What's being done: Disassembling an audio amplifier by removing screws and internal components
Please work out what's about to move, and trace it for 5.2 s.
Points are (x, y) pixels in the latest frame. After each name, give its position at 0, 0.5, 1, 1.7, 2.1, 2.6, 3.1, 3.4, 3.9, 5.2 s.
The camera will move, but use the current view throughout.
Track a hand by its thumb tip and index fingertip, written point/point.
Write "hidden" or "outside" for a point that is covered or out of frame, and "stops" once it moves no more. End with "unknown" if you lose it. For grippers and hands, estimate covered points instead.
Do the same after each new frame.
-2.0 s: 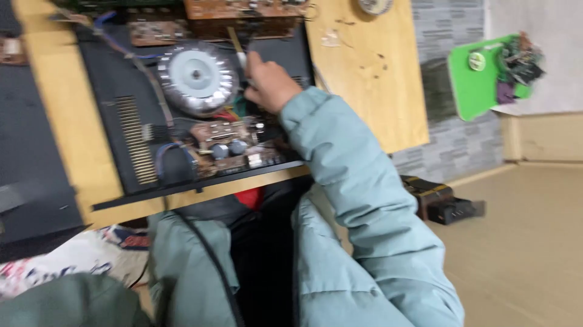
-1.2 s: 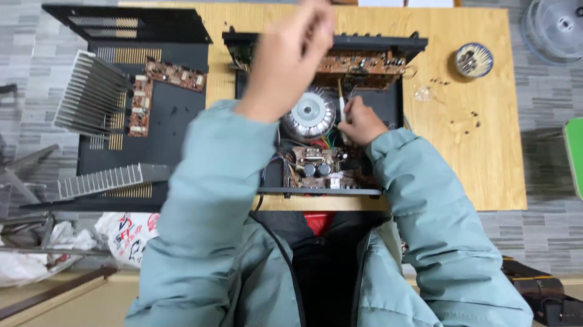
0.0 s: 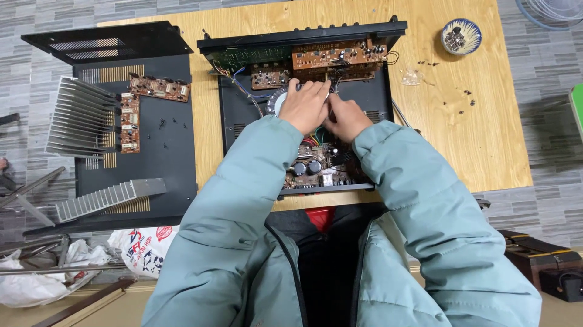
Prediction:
white-handled brush with yellow head: (328, 94) (328, 90) (337, 117) (341, 121) stops
left hand: (325, 104)/(329, 83) (325, 105)/(324, 83) (328, 101)/(324, 87) (330, 102)/(323, 94) (330, 101)/(323, 92) stops
right hand: (325, 120)/(329, 107) (326, 114)/(333, 109) (347, 138)/(348, 131) (349, 86)/(349, 87) (339, 78)/(336, 82) stops

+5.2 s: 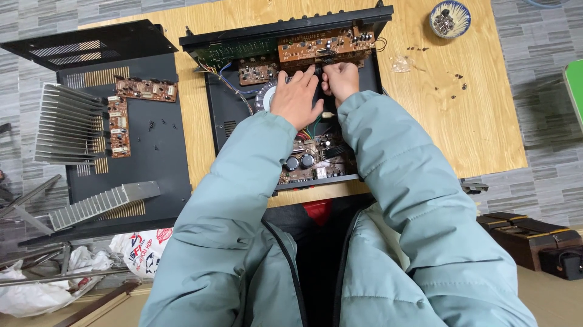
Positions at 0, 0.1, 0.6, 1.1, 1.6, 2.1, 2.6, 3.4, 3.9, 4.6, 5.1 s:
left hand: (322, 100)/(315, 80) (322, 101)/(315, 80) (317, 91)/(317, 76) (327, 87)/(324, 63) (333, 88)/(329, 63) (332, 86)/(328, 71) (332, 89)/(325, 77) (324, 98)/(320, 78) (327, 124)/(320, 120) unknown
right hand: (326, 70)/(323, 72) (326, 70)/(323, 72) (328, 65)/(329, 69) (330, 58)/(332, 64) (337, 58)/(339, 63) (335, 58)/(340, 66) (333, 58)/(337, 67) (325, 71)/(323, 78) (330, 62)/(326, 73) (332, 62)/(329, 67) (332, 62)/(329, 67)

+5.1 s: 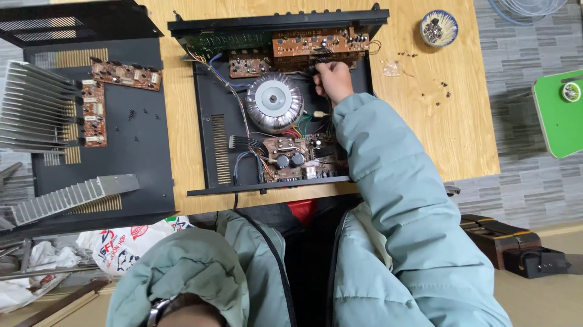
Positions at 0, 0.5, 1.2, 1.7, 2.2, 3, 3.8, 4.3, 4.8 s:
white-handled brush with yellow head: (323, 114) (323, 114) (323, 114) (351, 106) (348, 105) (374, 113) (385, 110) (396, 98) (376, 79)
right hand: (318, 66)/(315, 71) (314, 61)/(318, 70) (311, 60)/(316, 70) (368, 113)/(373, 101) (361, 108)/(367, 107) (385, 124)/(377, 113) (397, 115)/(393, 105) (405, 109)/(402, 102) (382, 94)/(379, 78)

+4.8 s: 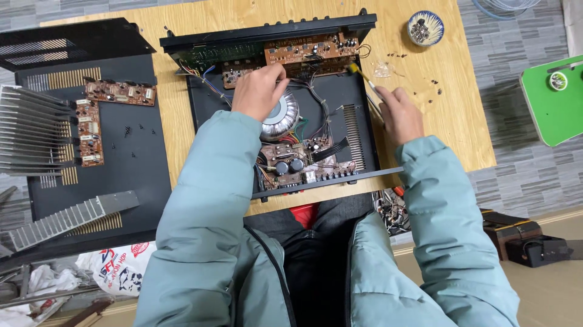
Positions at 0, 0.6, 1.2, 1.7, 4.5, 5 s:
left hand: (285, 80)/(280, 81) (285, 76)/(280, 82) (285, 76)/(281, 82) (285, 76)/(280, 81) (272, 104)/(268, 103) (285, 104)/(281, 103)
right hand: (381, 104)/(376, 88) (374, 96)/(368, 80) (373, 104)/(365, 88) (368, 98)/(362, 79) unknown

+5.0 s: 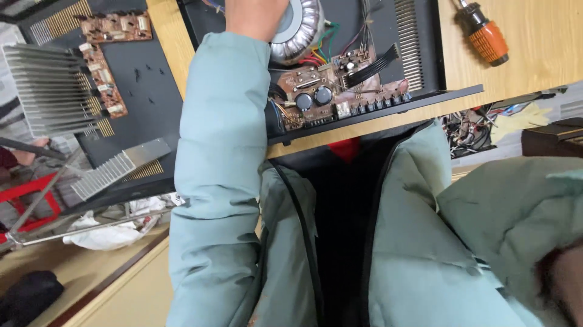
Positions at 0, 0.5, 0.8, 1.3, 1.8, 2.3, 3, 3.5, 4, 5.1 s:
left hand: (308, 2)/outside outside outside stops

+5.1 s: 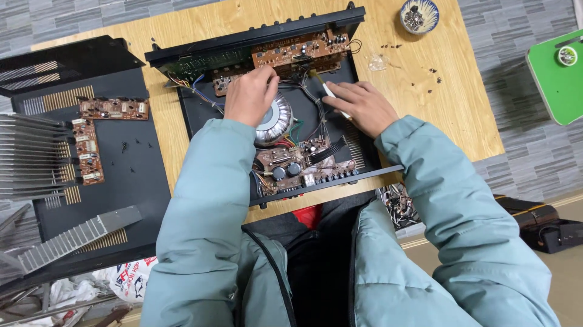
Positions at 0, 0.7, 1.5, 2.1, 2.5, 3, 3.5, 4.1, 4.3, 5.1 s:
white-handled brush with yellow head: (331, 94) (335, 96) (383, 116) (370, 122) (378, 122) (376, 120) (375, 117) stops
left hand: (275, 81)/(273, 82) (277, 80)/(274, 82) (301, 89)/(298, 91) (334, 117)/(327, 106) (343, 104)/(345, 99) (336, 103)/(340, 100) (335, 110)/(337, 103) (337, 109)/(340, 99) (337, 108)/(338, 101) (339, 108)/(336, 108)
right hand: (333, 110)/(325, 97) (336, 112)/(330, 100) (408, 117)/(381, 126) (389, 119)/(371, 128) (400, 114)/(380, 119) (385, 117)/(376, 119) (381, 121)/(372, 109) (397, 115)/(375, 111) (400, 115)/(376, 110) (401, 116)/(374, 106)

